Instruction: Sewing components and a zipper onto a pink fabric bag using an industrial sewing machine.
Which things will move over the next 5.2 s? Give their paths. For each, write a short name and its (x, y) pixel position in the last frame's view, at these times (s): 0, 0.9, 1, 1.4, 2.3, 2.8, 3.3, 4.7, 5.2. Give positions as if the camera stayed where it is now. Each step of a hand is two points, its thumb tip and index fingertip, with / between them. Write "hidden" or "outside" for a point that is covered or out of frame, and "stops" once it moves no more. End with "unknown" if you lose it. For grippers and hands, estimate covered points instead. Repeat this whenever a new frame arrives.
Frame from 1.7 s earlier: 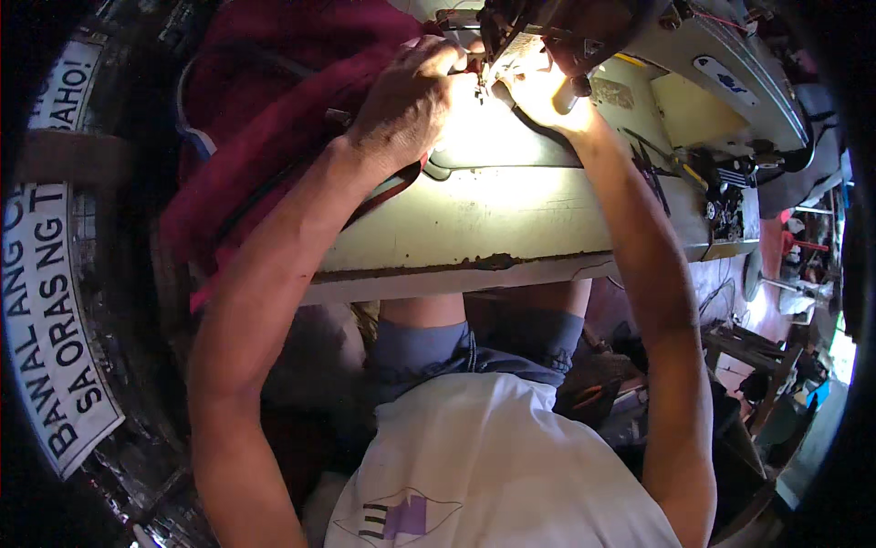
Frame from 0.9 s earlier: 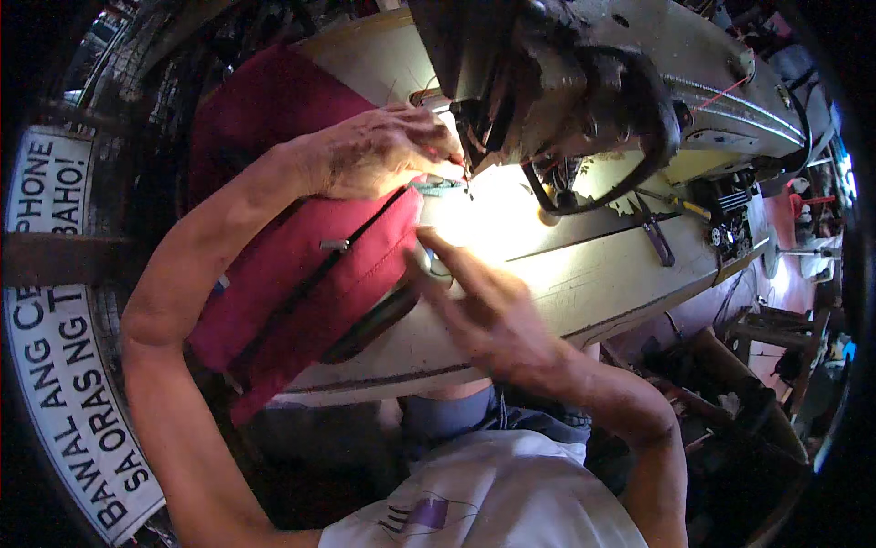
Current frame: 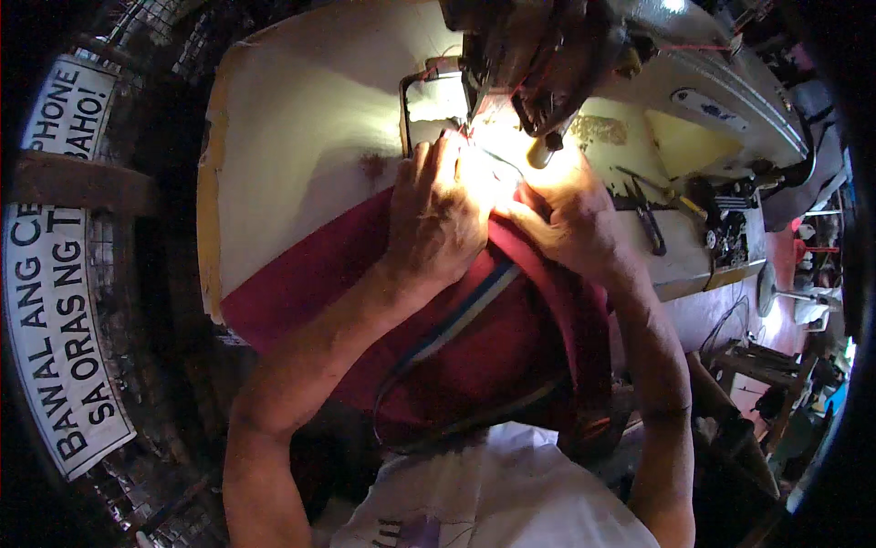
pink zippered fabric bag: (458, 329) (489, 294) (492, 295) (490, 295) (494, 289) (494, 288) (495, 284) (500, 289) (516, 287)
left hand: (486, 190)/(478, 173) (460, 203)/(467, 160) (466, 203)/(470, 158) (478, 208)/(481, 153) (458, 200)/(468, 168) (462, 185)/(467, 172) (468, 171)/(467, 166) (472, 169)/(468, 157) (515, 204)/(493, 160)
right hand: (509, 205)/(528, 188) (531, 182)/(525, 161) (534, 186)/(524, 165) (522, 212)/(501, 201) (530, 200)/(506, 185) (531, 195)/(506, 181) (528, 186)/(505, 177) (543, 206)/(514, 190) (559, 223)/(520, 188)

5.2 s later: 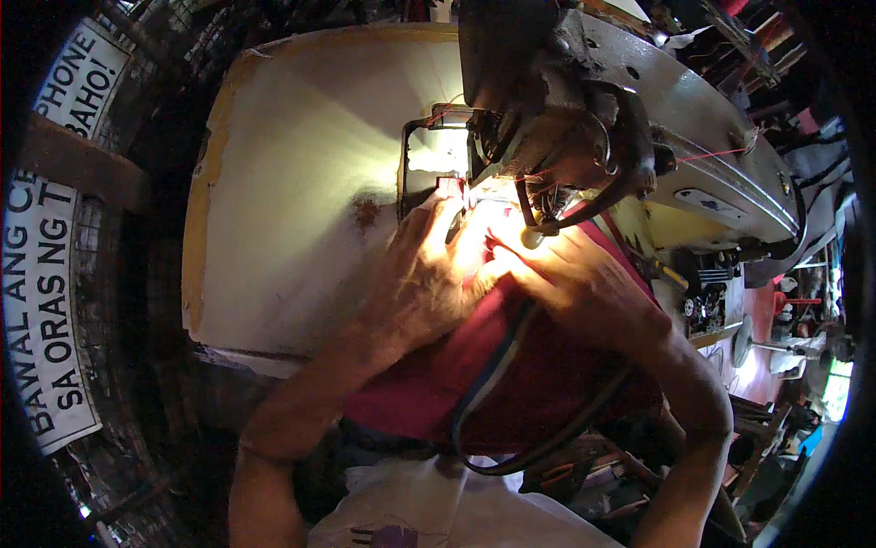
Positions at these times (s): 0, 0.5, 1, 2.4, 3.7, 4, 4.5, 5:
pink zippered fabric bag: (493, 349) (514, 330) (515, 330) (514, 348) (480, 348) (474, 345) (415, 378) (309, 266)
left hand: (501, 268)/(486, 221) (503, 278)/(483, 230) (505, 267)/(479, 210) (496, 264)/(470, 210) (463, 265)/(455, 227) (457, 263)/(453, 211) (389, 259)/(405, 243) (378, 111)/(393, 91)
right hand: (542, 291)/(509, 254) (777, 249)/(787, 228) (812, 216)/(812, 200) (569, 219)/(563, 204) (508, 169)/(506, 160) (493, 176)/(495, 162) (498, 174)/(503, 161) (478, 227)/(483, 222)

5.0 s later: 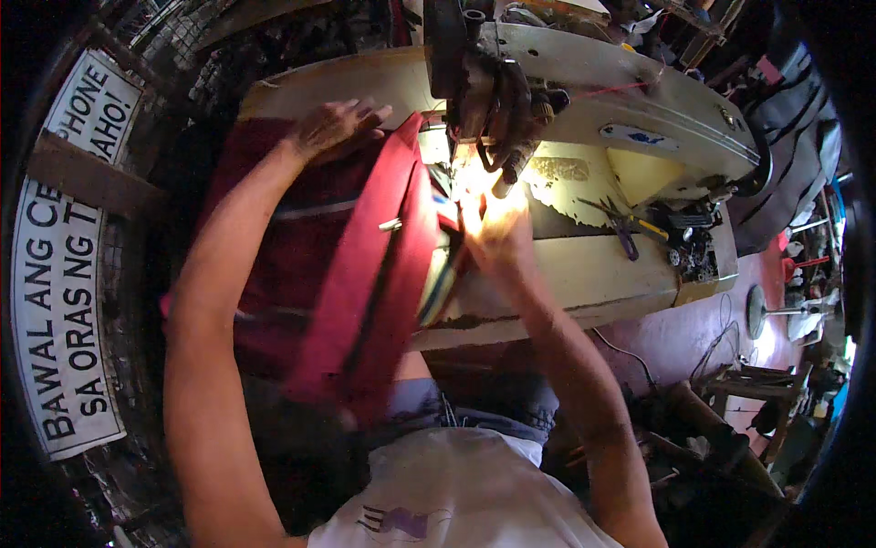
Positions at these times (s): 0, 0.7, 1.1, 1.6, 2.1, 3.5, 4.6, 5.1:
pink zippered fabric bag: (328, 253) (314, 171) (346, 124) stops
left hand: (376, 123)/(386, 105) (433, 197)/(441, 178) (434, 183)/(442, 167) (436, 215)/(444, 200) (436, 216)/(450, 200) (444, 217)/(452, 200) (446, 213)/(453, 195) (444, 208)/(454, 190)
right hand: (467, 206)/(471, 202) (475, 214)/(472, 202) (468, 214)/(465, 203) (499, 211)/(502, 195) (493, 211)/(504, 202) (465, 236)/(462, 201) (470, 239)/(468, 202) (491, 237)/(495, 203)

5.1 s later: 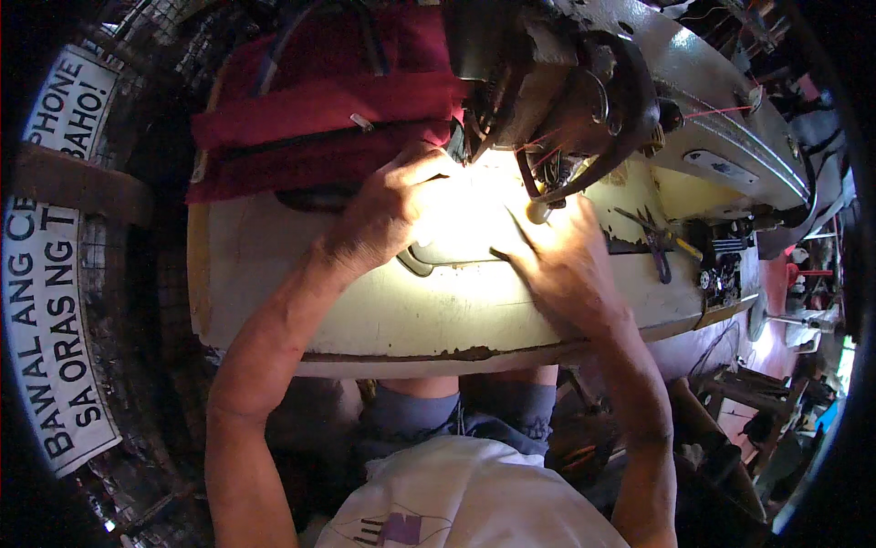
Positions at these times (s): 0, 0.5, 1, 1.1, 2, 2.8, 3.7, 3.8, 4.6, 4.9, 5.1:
left hand: (454, 212)/(468, 190) (452, 203)/(460, 184) (451, 200)/(458, 179) (452, 199)/(460, 178) (455, 189)/(457, 176) (453, 185)/(453, 159) (450, 204)/(456, 191) stops
right hand: (509, 247)/(517, 207) (817, 166)/(826, 150) (786, 141)/(793, 119) (782, 139)/(787, 115) (792, 233)/(800, 221) (787, 209)/(793, 205) (523, 192)/(534, 177) (521, 186)/(535, 164) (691, 256)/(722, 240) (692, 260)/(706, 245) (692, 260)/(704, 245)

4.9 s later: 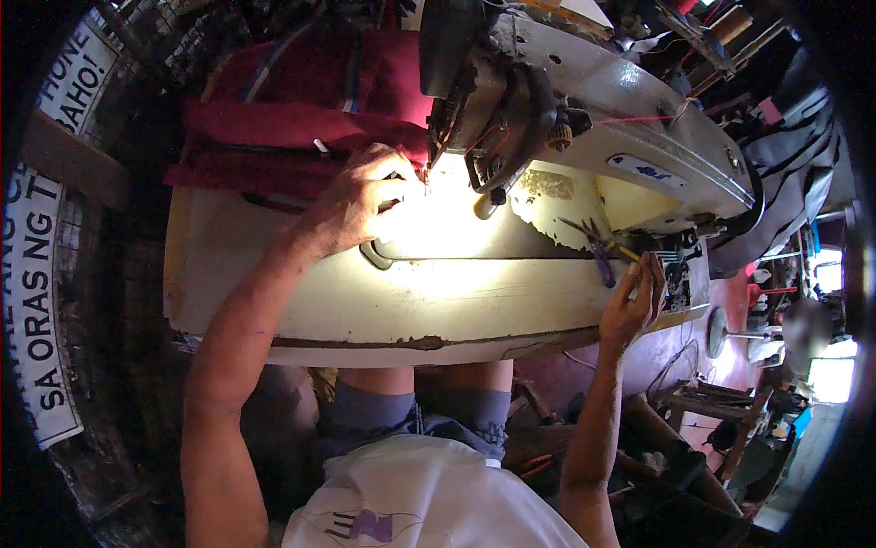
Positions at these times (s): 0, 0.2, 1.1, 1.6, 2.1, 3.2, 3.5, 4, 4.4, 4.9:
pink zippered fabric bag: (312, 116) (311, 116) (311, 116) (314, 116) (298, 152) (314, 157) (312, 148) (313, 147) (312, 143) (315, 141)
purple-handled thread snips: (600, 255) (600, 255) (600, 255) (600, 255) (600, 255) (600, 249) (566, 278) (497, 235) (503, 229) (489, 237)
left hand: (412, 207)/(418, 194) (412, 212)/(419, 198) (414, 209)/(420, 192) (418, 200)/(419, 187) (368, 281)/(361, 245) (459, 245)/(449, 241) (442, 224)/(442, 217) (444, 216)/(446, 198) (447, 217)/(443, 201) (449, 226)/(459, 213)
right hand: (638, 268)/(651, 253) (637, 268)/(650, 254) (755, 156)/(761, 145) (747, 210)/(754, 200) (746, 215)/(749, 199) (598, 263)/(603, 245) (570, 286)/(571, 266) (487, 237)/(494, 213) (490, 225)/(493, 218) (471, 238)/(482, 225)

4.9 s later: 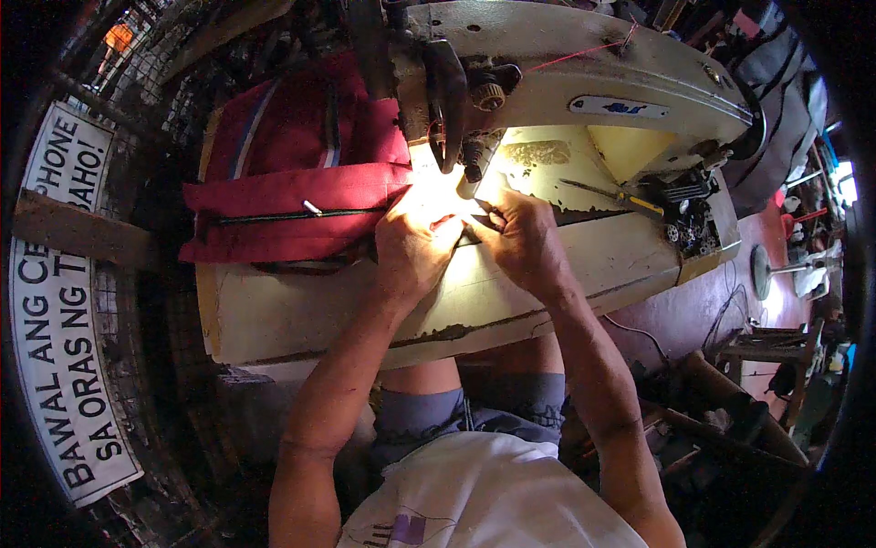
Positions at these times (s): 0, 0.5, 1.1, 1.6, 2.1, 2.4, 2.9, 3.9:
purple-handled thread snips: (490, 218) (491, 246) (472, 230) (518, 251) (507, 241) (501, 226) (508, 217) (486, 222)
left hand: (450, 216)/(457, 201) (440, 212)/(446, 195) (450, 218)/(453, 194) (429, 229)/(434, 205) (407, 228)/(412, 219) (419, 221)/(422, 200) (433, 234)/(443, 214) (432, 234)/(438, 193)
right hand: (476, 223)/(484, 208) (483, 251)/(493, 227) (467, 246)/(477, 233) (513, 266)/(528, 240) (478, 247)/(493, 226) (464, 235)/(471, 223) (478, 229)/(487, 207) (454, 223)/(460, 235)

